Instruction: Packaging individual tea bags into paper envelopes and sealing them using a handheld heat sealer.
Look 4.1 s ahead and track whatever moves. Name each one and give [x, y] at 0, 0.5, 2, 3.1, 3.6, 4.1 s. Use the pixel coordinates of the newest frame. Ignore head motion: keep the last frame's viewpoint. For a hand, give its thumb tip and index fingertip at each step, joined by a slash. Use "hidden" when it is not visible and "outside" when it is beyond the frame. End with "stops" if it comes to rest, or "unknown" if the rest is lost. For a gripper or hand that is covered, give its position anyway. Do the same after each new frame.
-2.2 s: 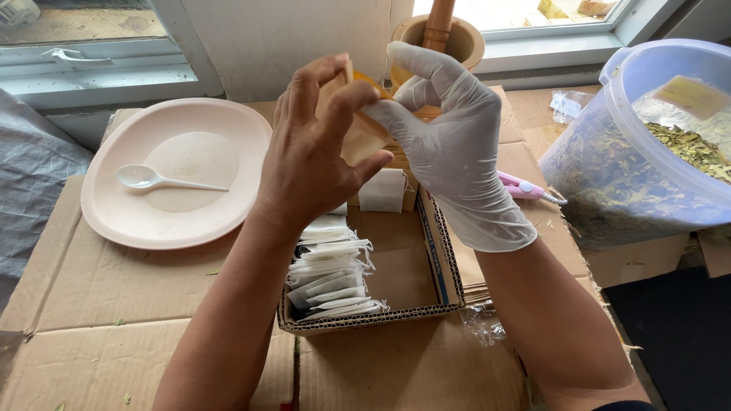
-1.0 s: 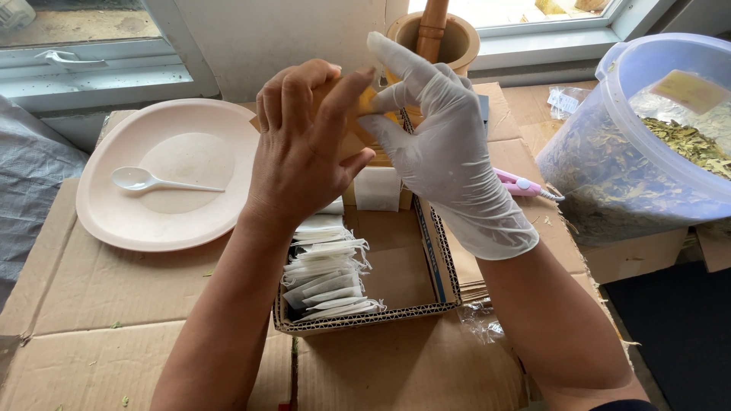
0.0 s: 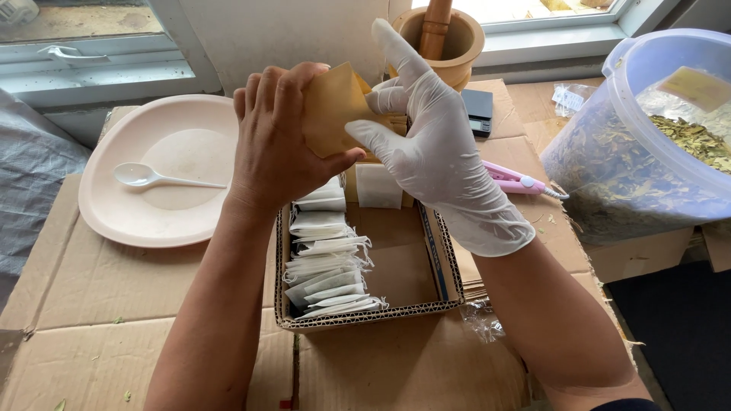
brown paper envelope: [336, 111] [339, 119] [346, 123] [356, 127] [363, 123] [365, 125]
left hand: [369, 156]/[320, 74] [366, 172]/[325, 69] [367, 170]/[345, 91] [361, 184]/[377, 134] [352, 176]/[373, 109] [344, 179]/[371, 118]
right hand: [354, 128]/[382, 26] [351, 121]/[369, 46] [344, 150]/[362, 17] [356, 134]/[367, 36] [375, 122]/[387, 19] [374, 128]/[383, 20]

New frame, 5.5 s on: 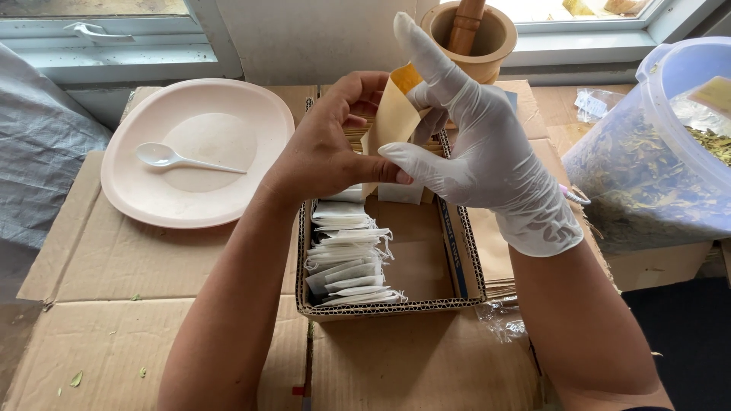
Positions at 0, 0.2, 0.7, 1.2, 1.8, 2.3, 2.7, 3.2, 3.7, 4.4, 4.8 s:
left hand: [411, 177]/[397, 85] [416, 171]/[394, 86] [416, 177]/[394, 88] [417, 174]/[396, 85] [423, 164]/[396, 89] [421, 146]/[412, 97] [429, 160]/[409, 94] [428, 164]/[406, 94] [432, 159]/[406, 92] [433, 163]/[408, 93] [413, 143]/[406, 108]
right hand: [395, 145]/[408, 26] [396, 143]/[414, 28] [406, 145]/[400, 29] [407, 144]/[403, 29] [409, 138]/[410, 27] [403, 128]/[411, 25] [411, 131]/[407, 22] [395, 132]/[397, 36] [405, 131]/[402, 34] [405, 131]/[399, 35] [396, 127]/[395, 47]

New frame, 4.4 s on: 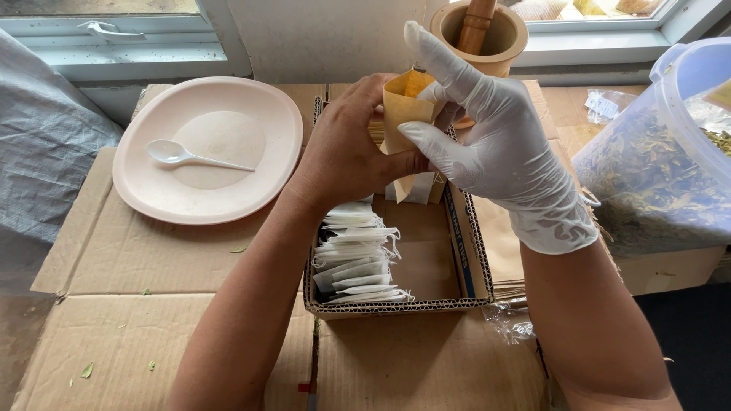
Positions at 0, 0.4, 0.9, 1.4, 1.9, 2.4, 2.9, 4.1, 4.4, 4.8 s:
brown paper envelope: [403, 124] [398, 127] [405, 120] [405, 133] [401, 132] [405, 136] [413, 148] [409, 155] stops
white tea bag: [416, 186] [416, 186] [416, 186] [416, 186] [406, 186] [439, 110] [469, 36] [423, 110] [412, 118] [402, 122]
left hand: [443, 161]/[419, 91] [424, 142]/[417, 106] [443, 149]/[410, 81] [447, 169]/[401, 94] [443, 166]/[396, 92] [444, 171]/[403, 103] [450, 185]/[400, 117] [436, 195]/[391, 126] [432, 200]/[388, 130] [433, 200]/[395, 128]
right hand: [417, 129]/[413, 33] [406, 125]/[408, 45] [477, 50]/outside [430, 168]/[436, 138] [427, 146]/[431, 145] [456, 96]/[447, 81] [522, 72]/[517, 11] [470, 84]/[458, 74] [467, 89]/[460, 85] [466, 96]/[459, 89]

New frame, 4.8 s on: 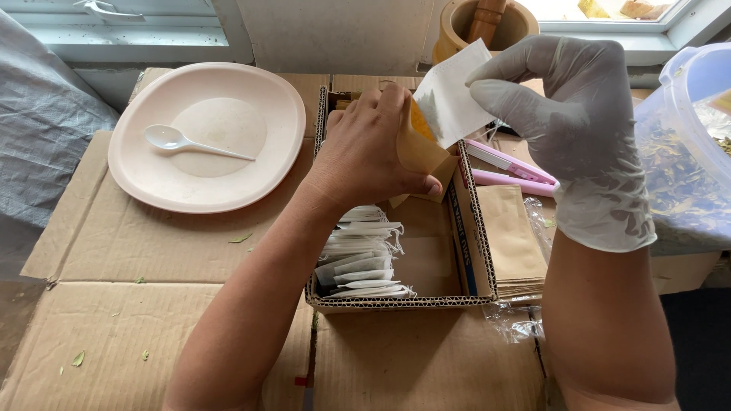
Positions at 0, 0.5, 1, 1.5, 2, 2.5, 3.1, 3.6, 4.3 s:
brown paper envelope: [418, 148] [418, 145] [419, 150] [419, 152] [419, 149] [420, 146] [418, 145] [419, 125] [419, 130]
white tea bag: [457, 94] [461, 89] [464, 97] [465, 100] [456, 97] [444, 86] [434, 88] [458, 77] [448, 97]
left hand: [440, 195]/[403, 120] [442, 186]/[408, 104] [439, 197]/[405, 116] [439, 200]/[404, 120] [438, 192]/[401, 124] [443, 180]/[396, 108] [442, 174]/[393, 95] [429, 137]/[415, 98] [399, 111]/[398, 113]
right hand: [481, 88]/[474, 81] [450, 104]/outside [464, 106]/[444, 21] [453, 110]/[466, 20] [443, 111]/outside [439, 127]/outside [424, 124]/outside [452, 107]/outside [432, 128]/outside

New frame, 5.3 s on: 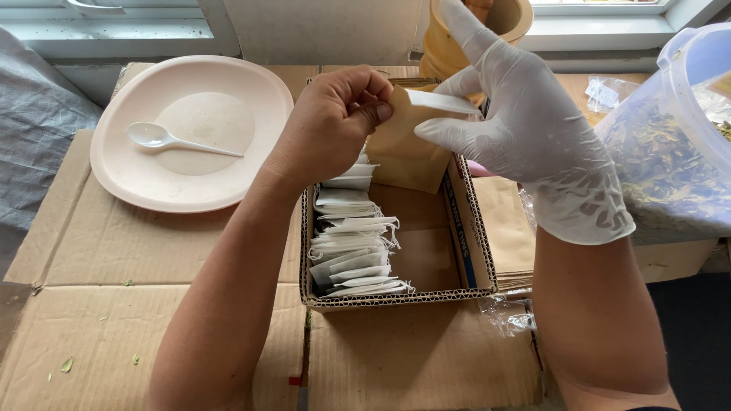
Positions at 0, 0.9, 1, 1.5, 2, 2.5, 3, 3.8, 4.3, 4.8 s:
left hand: [386, 108]/[389, 115] [394, 115]/[398, 122] [392, 114]/[396, 119] [401, 117]/[403, 120] [396, 113]/[397, 117] [391, 109]/[389, 113] [382, 102]/[384, 106] [383, 106]/[383, 113] [387, 111]/[385, 118] [385, 105]/[382, 107]
right hand: [432, 130]/outside [420, 148]/[418, 33] [429, 136]/[429, 12] [421, 152]/[419, 40] [421, 139]/[419, 35] [430, 127]/[425, 20] [443, 91]/[441, 69] [469, 87]/[471, 86] [462, 50]/[454, 1] [446, 109]/[435, 26]

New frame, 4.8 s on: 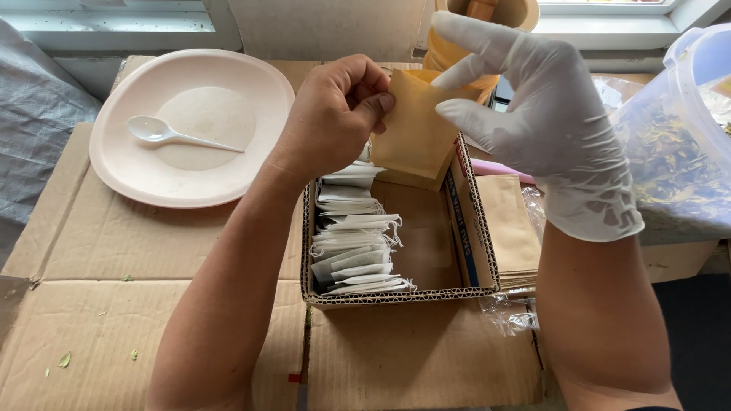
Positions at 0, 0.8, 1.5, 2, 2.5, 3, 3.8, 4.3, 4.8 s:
brown paper envelope: [416, 127] [410, 137] [404, 127] [417, 132] [431, 136] [412, 145] [408, 151] [454, 142] [454, 142]
left hand: [388, 101]/[386, 103] [370, 111]/[374, 116] [385, 112]/[375, 100] [394, 118]/[381, 91] [395, 129]/[384, 82] [389, 140]/[380, 125] [385, 139]/[377, 126] [490, 137]/[467, 86] [630, 160]/[545, 152]
right hand: [452, 105]/[441, 20] [418, 119]/[415, 91] [426, 90]/[432, 11] [447, 102]/[438, 80] [457, 114]/[449, 66] [435, 129]/[419, 84] [428, 148]/[421, 94] [483, 136]/[473, 76] [552, 181]/[550, 138]

